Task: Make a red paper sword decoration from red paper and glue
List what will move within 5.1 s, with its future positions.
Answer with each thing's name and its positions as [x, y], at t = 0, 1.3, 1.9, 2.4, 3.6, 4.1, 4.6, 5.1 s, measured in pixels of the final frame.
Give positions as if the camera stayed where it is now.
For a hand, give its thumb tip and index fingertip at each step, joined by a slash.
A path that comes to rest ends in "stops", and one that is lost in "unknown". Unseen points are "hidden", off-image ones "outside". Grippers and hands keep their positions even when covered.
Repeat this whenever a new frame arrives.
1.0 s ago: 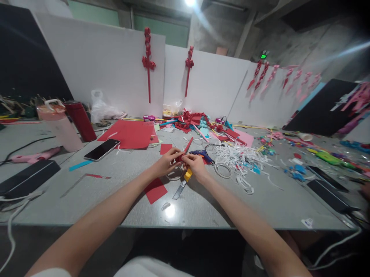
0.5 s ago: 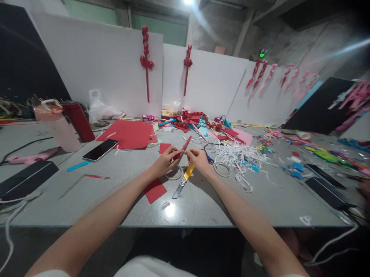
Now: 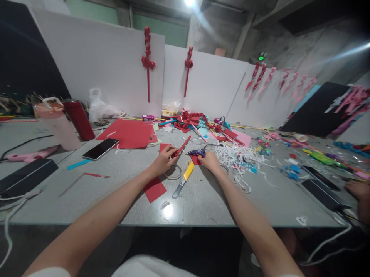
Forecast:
blue hot glue gun: [198, 153] [192, 145] [190, 146] [190, 145] [200, 151] [203, 155] stops
left hand: [178, 157]/[182, 150] [175, 150]/[175, 153] [175, 150]/[175, 154] [175, 150]/[176, 153] [175, 151]/[176, 151] [179, 154]/[179, 154] stops
right hand: [199, 157]/[203, 157] [194, 153]/[194, 151] [194, 153]/[193, 150] [194, 153]/[193, 149] [202, 154]/[206, 152] [188, 151]/[185, 149] [183, 154]/[181, 154] [183, 154]/[183, 158]

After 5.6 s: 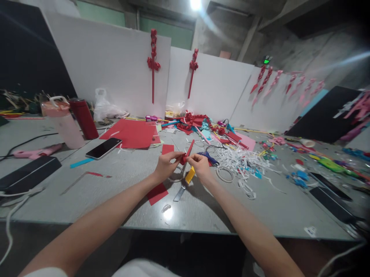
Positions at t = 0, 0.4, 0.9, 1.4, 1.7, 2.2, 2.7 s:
red paper stick with folded end: [188, 152] [188, 152] [188, 153] [189, 151] [190, 150] [188, 149] [164, 135]
left hand: [181, 159]/[185, 154] [181, 159]/[186, 157] [180, 161]/[187, 158] [178, 155]/[180, 154] [186, 157]/[185, 159] [182, 155]/[181, 156] [153, 135]/[153, 138]
right hand: [186, 158]/[188, 162] [186, 159]/[188, 163] [188, 159]/[187, 163] [186, 157]/[186, 162] [186, 157]/[185, 160] [185, 158]/[183, 161] [181, 163]/[179, 166]

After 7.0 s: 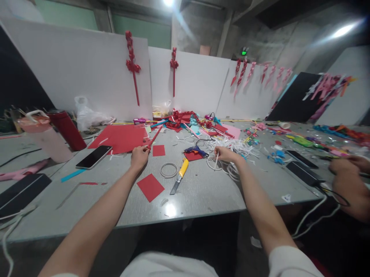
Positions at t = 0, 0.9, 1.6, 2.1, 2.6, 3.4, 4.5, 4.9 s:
blue hot glue gun: [195, 150] [195, 150] [196, 141] [197, 138] [190, 140] [182, 140] [182, 143] [184, 143]
translucent glue stick: [217, 159] [208, 146] [201, 149] [201, 150] [200, 149] [197, 149] [205, 144] [203, 140]
left hand: [149, 149]/[150, 150] [149, 150]/[150, 149] [147, 147]/[148, 150] [184, 152]/[184, 155] [197, 146]/[197, 148] unknown
right hand: [215, 159]/[216, 155] [209, 142]/[209, 144] [200, 147]/[202, 147] [200, 145]/[203, 146] [197, 147]/[199, 147] [191, 152]/[192, 152] [214, 137]/[205, 139] [210, 138]/[207, 141]

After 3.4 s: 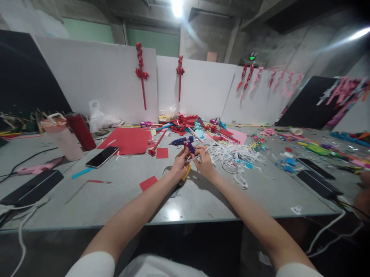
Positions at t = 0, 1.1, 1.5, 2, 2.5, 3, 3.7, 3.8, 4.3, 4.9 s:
blue hot glue gun: [184, 143] [184, 146] [187, 146] [188, 146] [189, 146] [189, 145] [184, 147] [185, 147] [198, 146] [199, 147]
translucent glue stick: [199, 152] [207, 148] [205, 144] [207, 143] [209, 144] [207, 145] [200, 143] [201, 143] [210, 146] [212, 146]
right hand: [194, 156]/[194, 155] [217, 141]/[208, 143] [212, 143]/[209, 145] [210, 144]/[210, 144] [210, 144]/[210, 147] [208, 145]/[207, 147] [190, 155]/[190, 154] [189, 156]/[190, 158] [196, 154]/[199, 158] [200, 155]/[200, 154]

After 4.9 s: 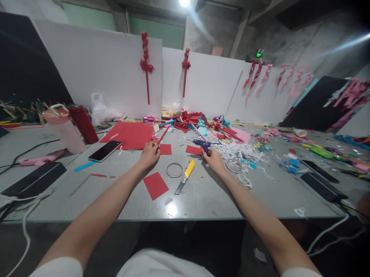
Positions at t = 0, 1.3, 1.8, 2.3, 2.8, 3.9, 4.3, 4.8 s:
small red paper rectangle: [165, 149] [165, 149] [167, 152] [171, 143] [179, 150] stops
left hand: [159, 152]/[160, 149] [167, 156]/[167, 154] [164, 156]/[167, 157] [161, 141]/[162, 144] [175, 150]/[175, 151] [178, 153]/[178, 149] [178, 155]/[177, 151] [176, 151]/[175, 149]
right hand: [204, 153]/[204, 152] [205, 152]/[206, 152] [204, 152]/[207, 150] [185, 144]/[184, 143] [186, 150]/[189, 155] [181, 158]/[181, 146] [181, 157]/[182, 147] [182, 155]/[184, 145]

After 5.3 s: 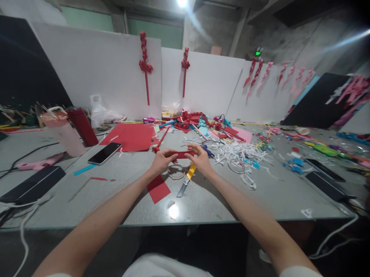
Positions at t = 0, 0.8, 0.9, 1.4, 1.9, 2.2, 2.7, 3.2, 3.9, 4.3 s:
left hand: [179, 155]/[178, 154] [181, 159]/[182, 161] [182, 159]/[182, 162] [182, 158]/[183, 162] [185, 160]/[181, 167] [185, 159]/[181, 167] [180, 153]/[176, 158] [184, 155]/[181, 161] [181, 155]/[180, 161] [179, 156]/[179, 159]
right hand: [186, 154]/[188, 147] [186, 155]/[187, 149] [186, 155]/[187, 149] [188, 151]/[187, 154] [189, 150]/[189, 150] [184, 153]/[189, 160] [192, 148]/[190, 155] [186, 152]/[185, 160] [210, 141]/[199, 144] [192, 147]/[190, 153]

